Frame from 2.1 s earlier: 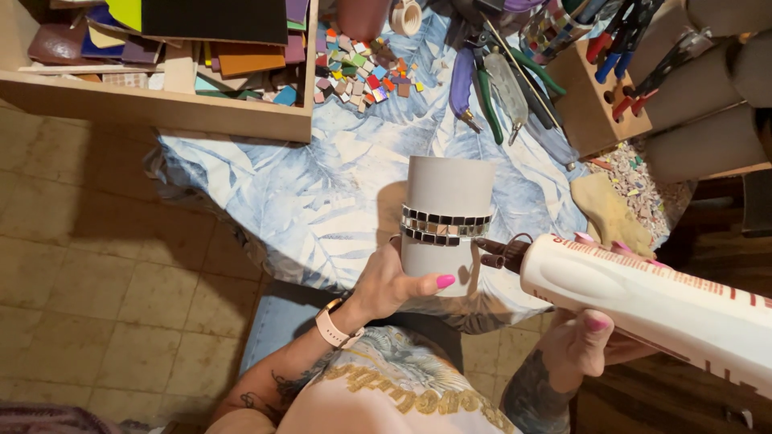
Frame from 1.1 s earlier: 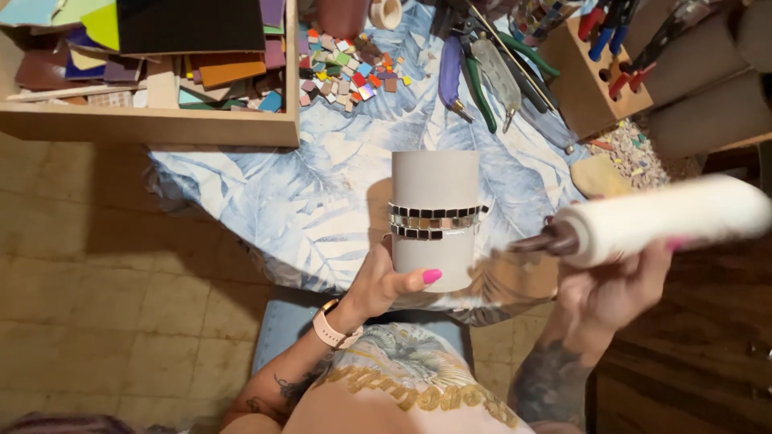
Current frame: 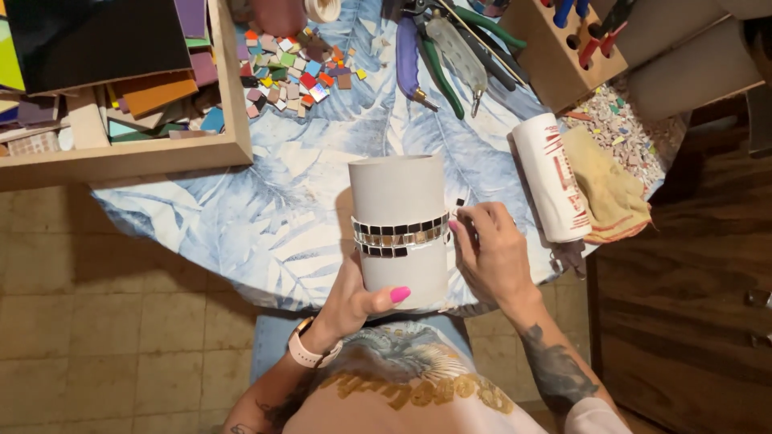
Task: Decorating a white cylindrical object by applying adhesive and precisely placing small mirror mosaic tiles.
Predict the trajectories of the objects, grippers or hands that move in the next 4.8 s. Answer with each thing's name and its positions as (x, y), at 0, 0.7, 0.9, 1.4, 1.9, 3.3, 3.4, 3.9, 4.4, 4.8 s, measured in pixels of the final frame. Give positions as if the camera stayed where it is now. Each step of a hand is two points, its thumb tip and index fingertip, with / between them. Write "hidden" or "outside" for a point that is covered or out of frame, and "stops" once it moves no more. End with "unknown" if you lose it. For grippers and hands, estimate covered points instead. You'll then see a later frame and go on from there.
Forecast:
small black mosaic tile: (452, 217) (452, 217) (451, 220) (461, 234) (419, 258) stops
left hand: (420, 286)/(420, 240) (421, 287)/(419, 240) (419, 286)/(416, 239) (426, 297)/(420, 252) (427, 300)/(416, 255) stops
right hand: (454, 221)/(459, 216) (458, 219)/(463, 211) (452, 224)/(459, 215) (460, 238)/(465, 229) (422, 260)/(428, 255) stops

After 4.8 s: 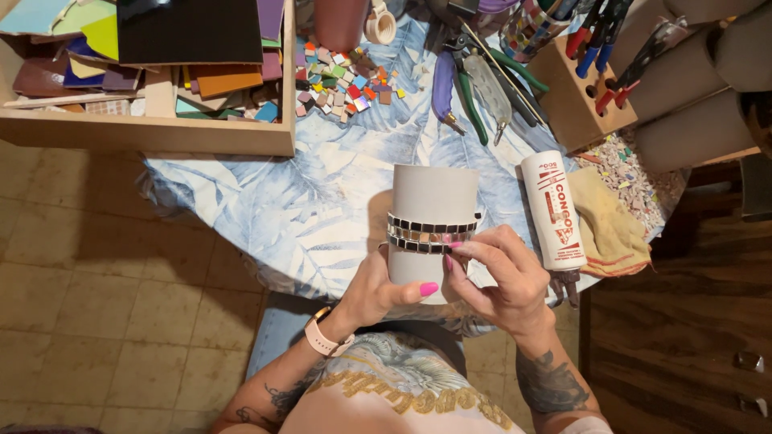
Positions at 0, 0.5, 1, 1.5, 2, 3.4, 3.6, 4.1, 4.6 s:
right hand: (449, 253)/(455, 247) (448, 251)/(454, 248) (459, 264)/(461, 261) (453, 256)/(458, 249) (451, 256)/(456, 249) (455, 260)/(454, 260) (454, 260)/(456, 259) (452, 262)/(471, 272) (450, 261)/(469, 272)

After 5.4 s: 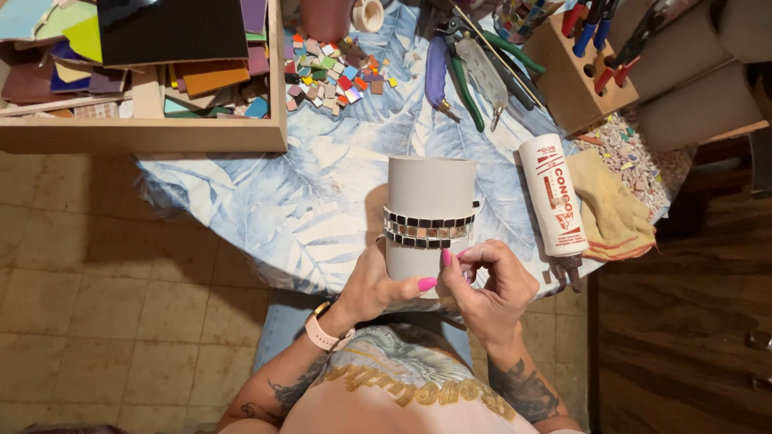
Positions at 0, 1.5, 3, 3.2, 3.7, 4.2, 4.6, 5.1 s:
small black mosaic tile: (445, 244) (446, 242) (431, 236) stops
small black mosaic tile: (476, 204) (476, 204) (497, 202) (485, 239) (437, 235) stops
left hand: (447, 281)/(436, 247) (447, 282)/(436, 249) (435, 271)/(441, 231) (433, 271)/(439, 235) (429, 265)/(439, 229) (433, 270)/(438, 236) stops
right hand: (445, 249)/(465, 261) (451, 259)/(447, 251) (493, 205)/(497, 203) (476, 237)/(487, 230) (438, 239)/(451, 226) (445, 239)/(451, 233) stops

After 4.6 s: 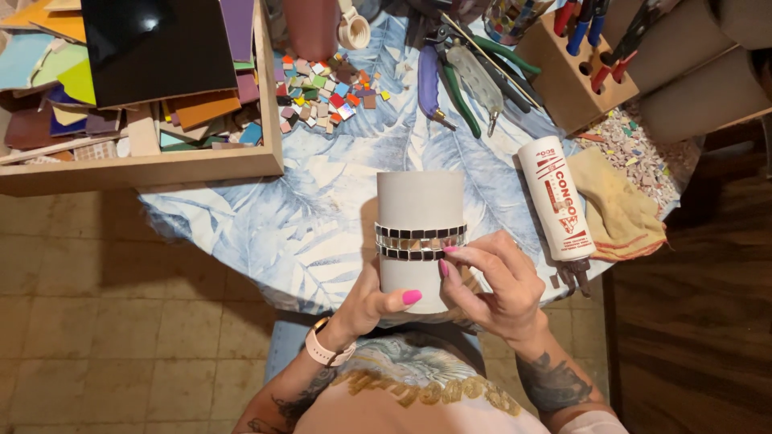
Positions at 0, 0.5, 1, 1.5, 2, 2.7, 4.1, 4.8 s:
right hand: (444, 257)/(450, 250) (442, 257)/(449, 250) (442, 264)/(446, 260) (443, 261)/(445, 261) (446, 263)/(446, 259) (474, 290)/(457, 261) (460, 287)/(445, 260) (446, 264)/(456, 254)

